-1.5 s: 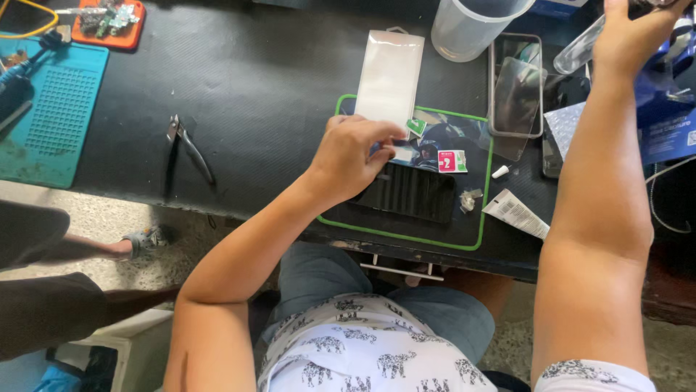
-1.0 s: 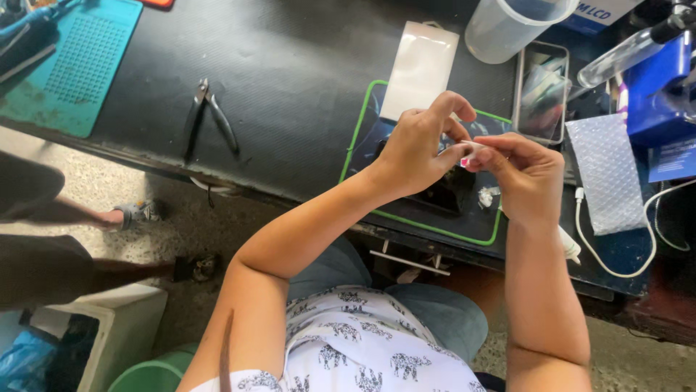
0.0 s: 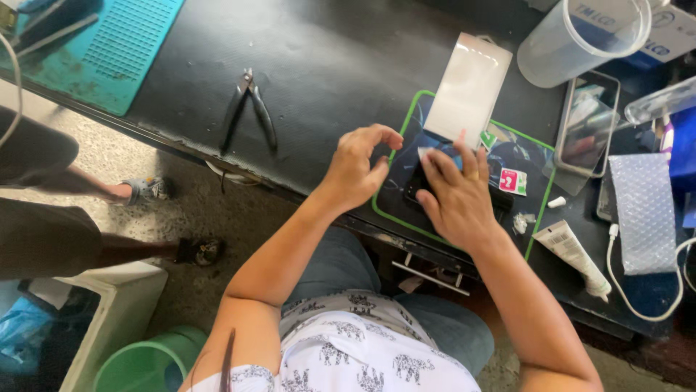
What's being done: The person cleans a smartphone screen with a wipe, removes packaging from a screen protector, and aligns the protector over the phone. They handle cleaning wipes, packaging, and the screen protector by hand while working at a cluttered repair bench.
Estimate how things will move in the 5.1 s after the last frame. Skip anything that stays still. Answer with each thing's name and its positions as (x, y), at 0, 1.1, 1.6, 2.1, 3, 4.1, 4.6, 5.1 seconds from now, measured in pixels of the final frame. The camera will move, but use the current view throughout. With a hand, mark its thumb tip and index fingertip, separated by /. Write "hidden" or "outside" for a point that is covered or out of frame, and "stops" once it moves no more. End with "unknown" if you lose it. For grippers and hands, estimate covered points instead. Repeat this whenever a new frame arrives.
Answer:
small white cleaning wipe: (426, 156) (465, 175) (460, 190) (483, 198) (505, 222) (495, 205) (468, 218) (417, 164)
clear plastic package: (469, 87) (469, 87) (469, 87) (469, 87) (469, 87) (473, 89) (440, 73) (421, 70)
left hand: (384, 160)/(394, 143) (400, 203)/(432, 140) (395, 196)/(430, 138) (400, 197)/(429, 139) (403, 196)/(434, 140) (500, 109)/(477, 71) (457, 96)/(449, 51) (429, 88)/(413, 39)
right hand: (417, 202)/(421, 164) (441, 206)/(464, 171) (443, 226)/(462, 188) (464, 230)/(485, 197) (485, 251)/(503, 218) (473, 233)/(496, 200) (453, 252)/(473, 214) (408, 202)/(425, 166)

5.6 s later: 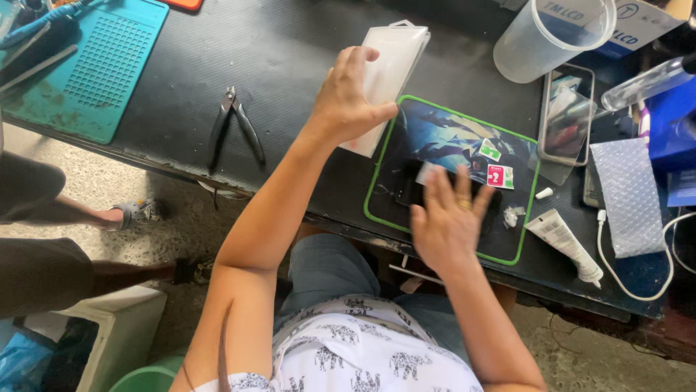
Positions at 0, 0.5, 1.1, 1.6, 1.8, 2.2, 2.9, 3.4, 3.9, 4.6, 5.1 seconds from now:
small white cleaning wipe: (426, 173) (468, 196) (487, 212) hidden hidden hidden hidden hidden hidden (516, 176) (516, 176)
clear plastic package: (383, 87) (394, 92) (404, 97) (438, 100) (449, 97) (466, 79) (457, 73) (470, 85) (458, 66) (413, 44) (427, 71)
white protective sleeve: hidden hidden hidden hidden hidden (479, 88) (462, 78) (477, 90) (468, 96) (513, 66) (568, 163)
left hand: (390, 105)/(372, 54) (402, 109)/(387, 61) (407, 114)/(393, 65) (438, 129)/(428, 65) (447, 128)/(444, 59) (436, 79)/(436, 37) (439, 77)/(419, 24) (450, 88)/(437, 34) (450, 84)/(437, 27) (434, 43)/(383, 2) (514, 108)/(516, 108)
right hand: (416, 208)/(434, 176) (452, 229)/(472, 197) (468, 244)/(486, 212) (468, 105)/(456, 97) (469, 96)/(444, 84) (504, 78)/(513, 65) (469, 74)/(503, 59) (452, 91)/(488, 89) (464, 76)/(471, 85) (525, 40)/(525, 38) (569, 132)/(569, 124)

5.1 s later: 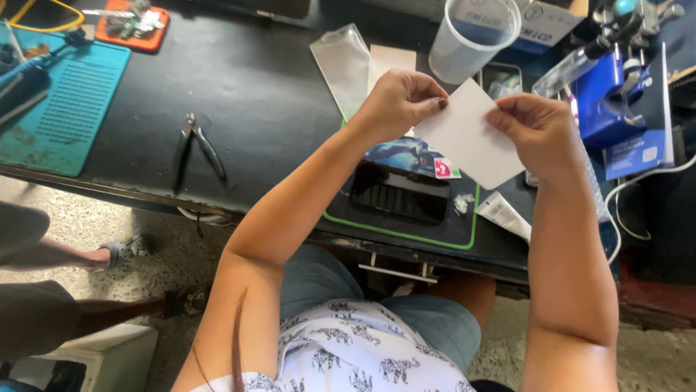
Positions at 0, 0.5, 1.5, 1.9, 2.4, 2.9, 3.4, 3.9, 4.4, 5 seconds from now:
white protective sleeve: (473, 133) (465, 127) (379, 72) stops
clear glass screen protector: hidden hidden (591, 122) (531, 134) (600, 140) (486, 170) (561, 206) (570, 228) (563, 224) (478, 166)
left hand: (442, 102)/(445, 103) (426, 98)/(429, 98) (330, 51)/(334, 47) (487, 134)/(495, 106) (529, 150)/(539, 137) (434, 118)/(443, 123) (423, 210)/(438, 191) (438, 243)/(449, 208) (440, 248)/(441, 221) (431, 133)/(427, 113)
right hand: (491, 116)/(490, 109) (506, 139)/(504, 124) (593, 128)/(595, 122) (579, 112)/(579, 104) (553, 210)/(535, 167) (486, 206)/(504, 164) (534, 230)/(572, 197) (540, 244)/(576, 216) (526, 243)/(565, 204) (495, 207)/(517, 145)

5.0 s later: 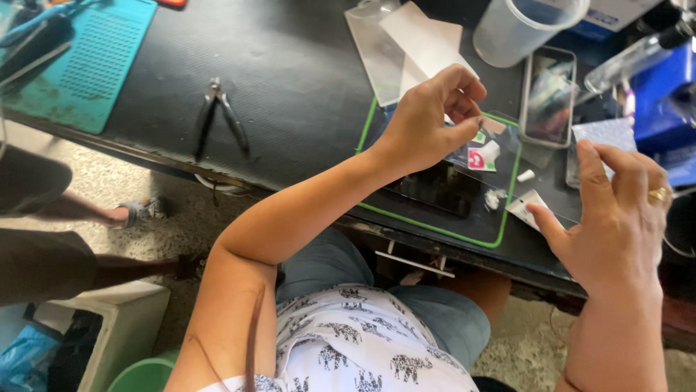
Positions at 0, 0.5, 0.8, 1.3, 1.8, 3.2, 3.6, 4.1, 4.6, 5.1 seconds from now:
clear glass screen protector: (527, 163) (518, 133) (510, 132) (524, 142) (519, 144) (454, 140) (440, 145) (435, 153) (434, 157) (433, 159)
left hand: (478, 121)/(477, 99) (504, 99)/(495, 76) (487, 92)/(484, 76) (489, 104)/(482, 94) (484, 115)/(461, 105) (470, 173)/(500, 109) (450, 193)/(493, 142) (444, 208)/(490, 162) stops
right hand: (537, 210)/(579, 145) (476, 196)/(509, 137) (461, 184)/(496, 129) (486, 185)/(538, 120) (478, 186)/(517, 120) (512, 145)/(519, 142) (512, 157)/(503, 155) (501, 173)/(494, 173) (501, 177)/(493, 176) (503, 181)/(498, 169)

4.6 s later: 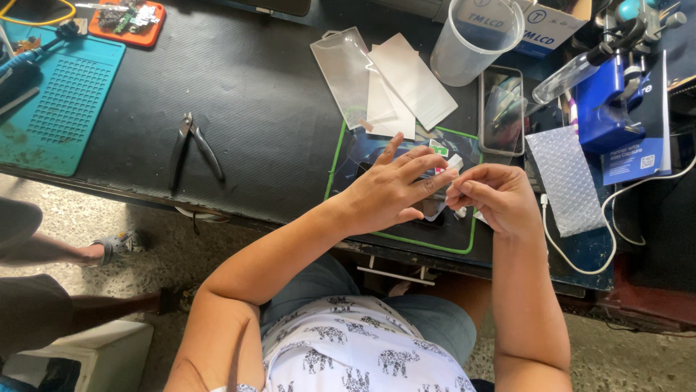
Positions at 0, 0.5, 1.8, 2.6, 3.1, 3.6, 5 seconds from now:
clear glass screen protector: (405, 169) (404, 171) (403, 199) (403, 199) (403, 202) (404, 192) (408, 100)
left hand: (418, 219)/(454, 174) (420, 219)/(456, 171) (364, 240)/(348, 194) (370, 246)/(353, 199) (354, 216)/(337, 179) (366, 191)/(358, 158) (439, 166)/(436, 145)
right hand: (467, 183)/(460, 182) (470, 186)/(464, 175) (442, 237)/(449, 218) (446, 231)/(450, 216) (428, 205)/(440, 178) (418, 203)/(431, 173) (452, 154)/(450, 145)

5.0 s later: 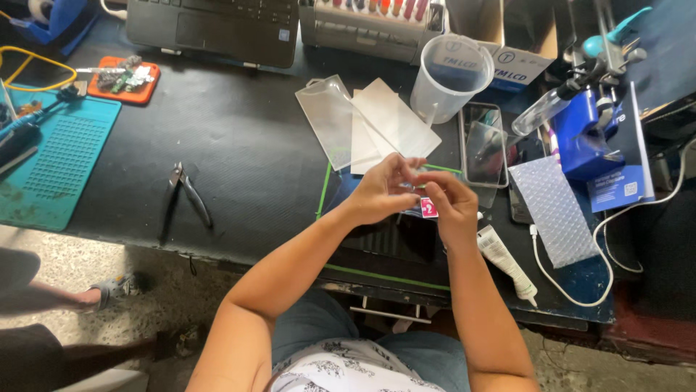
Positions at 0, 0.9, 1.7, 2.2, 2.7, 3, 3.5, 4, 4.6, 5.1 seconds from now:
green insert card with white back: (374, 134) (374, 134) (399, 107) (419, 132) (414, 141) (404, 142) (391, 143) stops
white protective sleeve: (398, 122) (398, 122) (403, 104) (430, 132) (425, 139) (416, 138) (403, 143) stops
clear glass screen protector: (383, 136) (358, 75) (324, 62) (338, 69) (342, 76) (347, 79) (370, 115) (380, 131) (375, 136) (383, 139)
left hand: (416, 196)/(412, 176) (349, 112)/(352, 115) (305, 94)/(307, 95) (317, 100)/(318, 100) (318, 103)/(321, 102) (322, 104)/(324, 105) (351, 123)/(353, 124) (362, 134)/(365, 125) (355, 133)/(355, 115) (540, 268)/(556, 232)
right hand: (428, 184)/(426, 176) (439, 152)/(441, 149) (445, 133)/(439, 128) (469, 141)/(463, 131) (463, 150)/(457, 138) (453, 144)/(447, 134) (458, 137)/(459, 119) (530, 169)/(532, 165) (634, 182)/(618, 179) (695, 217)/(687, 216)

